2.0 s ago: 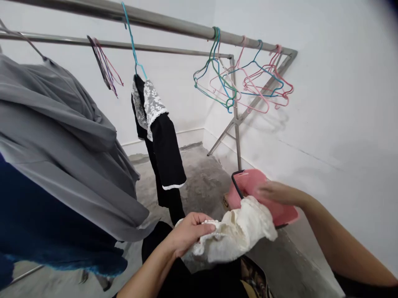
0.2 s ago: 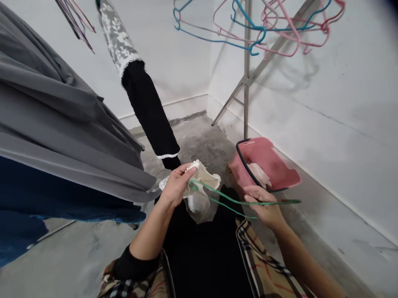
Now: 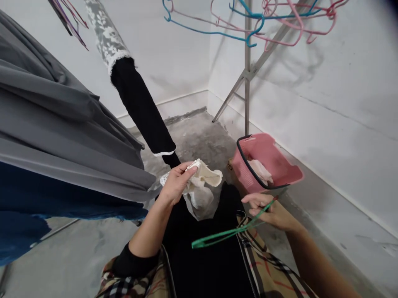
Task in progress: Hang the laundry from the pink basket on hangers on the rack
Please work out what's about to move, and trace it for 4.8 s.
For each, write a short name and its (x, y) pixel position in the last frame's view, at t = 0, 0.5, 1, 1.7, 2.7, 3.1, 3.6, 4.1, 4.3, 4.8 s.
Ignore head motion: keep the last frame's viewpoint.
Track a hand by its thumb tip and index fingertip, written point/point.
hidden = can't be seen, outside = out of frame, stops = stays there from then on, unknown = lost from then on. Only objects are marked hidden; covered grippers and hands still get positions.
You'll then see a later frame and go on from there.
cream lace top: (201, 187) (203, 193) (202, 182) (206, 194) (200, 187) (201, 188) (214, 185) (220, 189) (226, 191) (227, 189)
green wire hanger: (236, 229) (251, 192) (238, 191) (230, 172) (206, 165) (206, 167) (205, 163) (220, 171) (228, 171) (226, 170)
left hand: (198, 167)/(200, 165) (204, 170)/(206, 168) (229, 189)/(233, 186) (211, 176)/(215, 171) (183, 172)/(192, 166) (184, 176)/(191, 171) (187, 175)/(193, 168) (198, 183)/(202, 172) (188, 181)/(194, 174) (192, 176)/(195, 166)
right hand: (250, 209)/(242, 203) (256, 193)/(249, 194) (229, 187)/(227, 192) (245, 176)/(246, 173) (252, 181)/(252, 174) (257, 185)/(251, 176) (263, 175)/(255, 171) (258, 180)/(248, 175) (264, 179)/(254, 173) (268, 179)/(257, 175)

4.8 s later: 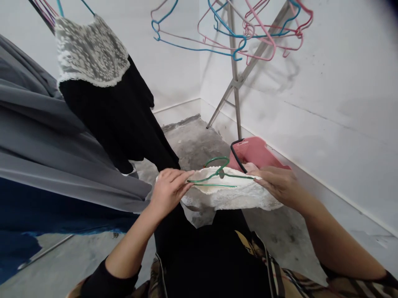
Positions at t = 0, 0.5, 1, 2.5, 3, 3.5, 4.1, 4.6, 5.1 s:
cream lace top: (224, 194) (229, 193) (196, 102) (187, 86) stops
green wire hanger: (219, 173) (209, 157) outside hidden hidden hidden hidden (163, 51) (163, 51)
white knit top: (251, 167) (251, 167) (251, 167) (251, 167) hidden hidden (219, 193) (218, 193) (234, 180)
left hand: (188, 181)/(190, 171) (180, 169)/(180, 160) (185, 188)/(188, 180) (212, 175)/(213, 172) (213, 173)/(213, 171) (220, 177)/(217, 175) (211, 173)/(224, 180) (209, 187)/(214, 185) (202, 170)/(202, 166)
right hand: (259, 179)/(249, 176) (268, 170)/(258, 169) (240, 7)/(241, 30) (249, 172)/(251, 171) unknown

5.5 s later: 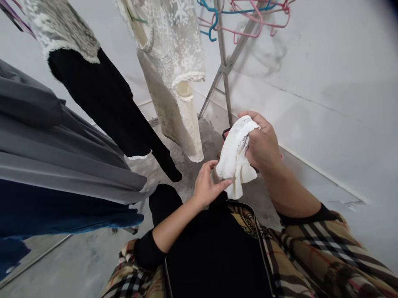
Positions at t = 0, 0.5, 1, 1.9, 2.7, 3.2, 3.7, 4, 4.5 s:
white knit top: (237, 156) (229, 158) (213, 157) (227, 165) (209, 163) (215, 161) (217, 162) (211, 166) (201, 174)
left hand: (229, 179)/(218, 163) (197, 150)/(197, 150) (176, 133)/(174, 138) (203, 165)/(201, 162) (170, 149)/(176, 140) (178, 152)/(180, 148) (184, 149)/(180, 144) (178, 151)/(172, 139) (195, 158)/(196, 140)

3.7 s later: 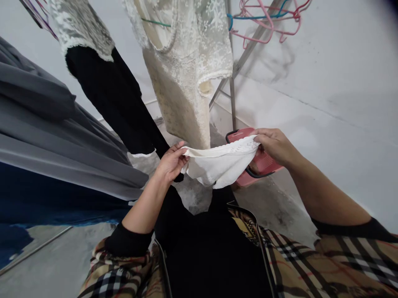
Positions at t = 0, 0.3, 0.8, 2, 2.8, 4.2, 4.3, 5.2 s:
white knit top: (220, 164) (214, 167) (204, 174) (224, 166) (216, 166) (189, 185) (184, 185) (171, 192)
blue wire hanger: (230, 22) (230, 22) (230, 22) (230, 22) (230, 22) (230, 22) (230, 22) outside
left hand: (188, 149)/(184, 144) (182, 150)/(177, 139) (199, 158)/(201, 140) (204, 172)/(204, 172) (181, 156)/(182, 154) (183, 160)/(181, 158) (185, 162)/(183, 161) (176, 167)/(175, 168)
right hand: (252, 140)/(247, 142) (249, 140)/(244, 143) (230, 164)/(223, 157) (234, 145)/(234, 151) (242, 145)/(243, 148) (237, 100)/(231, 97) (234, 77)/(227, 71) (215, 17)/(216, 16)

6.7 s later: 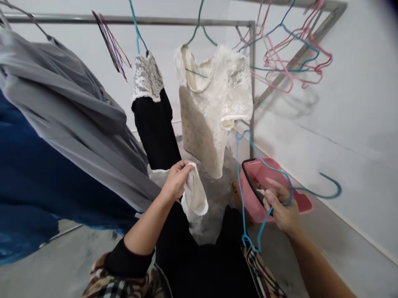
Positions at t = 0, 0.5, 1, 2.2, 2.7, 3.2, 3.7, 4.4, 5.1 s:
white knit top: (195, 190) (204, 187) (207, 191) (220, 209) (212, 204) (211, 205) (211, 199) (219, 204) (240, 203)
blue wire hanger: (267, 184) (292, 205) (281, 211) (251, 192) (247, 178) (245, 183) (207, 176) (208, 180) (232, 164)
left hand: (196, 167)/(193, 167) (207, 161)/(202, 163) (210, 162)/(204, 162) (232, 193)/(232, 188) (220, 182)/(223, 175) (213, 188)/(218, 180) (190, 187)/(194, 180) (191, 191)/(193, 185) (198, 179)/(198, 177)
right hand: (267, 192)/(265, 180) (293, 209)/(278, 200) (287, 220)/(272, 211) (261, 194)/(252, 195) (258, 197)/(258, 197) (233, 191)/(230, 191) (256, 188)/(256, 187) (267, 198)/(265, 185) (298, 193)/(292, 192)

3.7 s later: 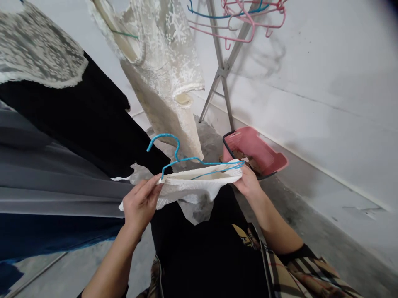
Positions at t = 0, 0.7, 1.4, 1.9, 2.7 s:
white knit top: (194, 184) (201, 187) (220, 181) (219, 176) (262, 127)
blue wire hanger: (179, 165) (181, 169) (201, 146) (226, 132) (246, 30)
left hand: (160, 184)/(163, 175) (163, 186)/(165, 180) (165, 173)/(166, 171) (143, 163)/(141, 162) (174, 191)/(175, 184)
right hand: (233, 162)/(233, 162) (241, 171)/(238, 159) (267, 161)/(262, 161) (284, 160)/(279, 156) (319, 67)/(314, 69)

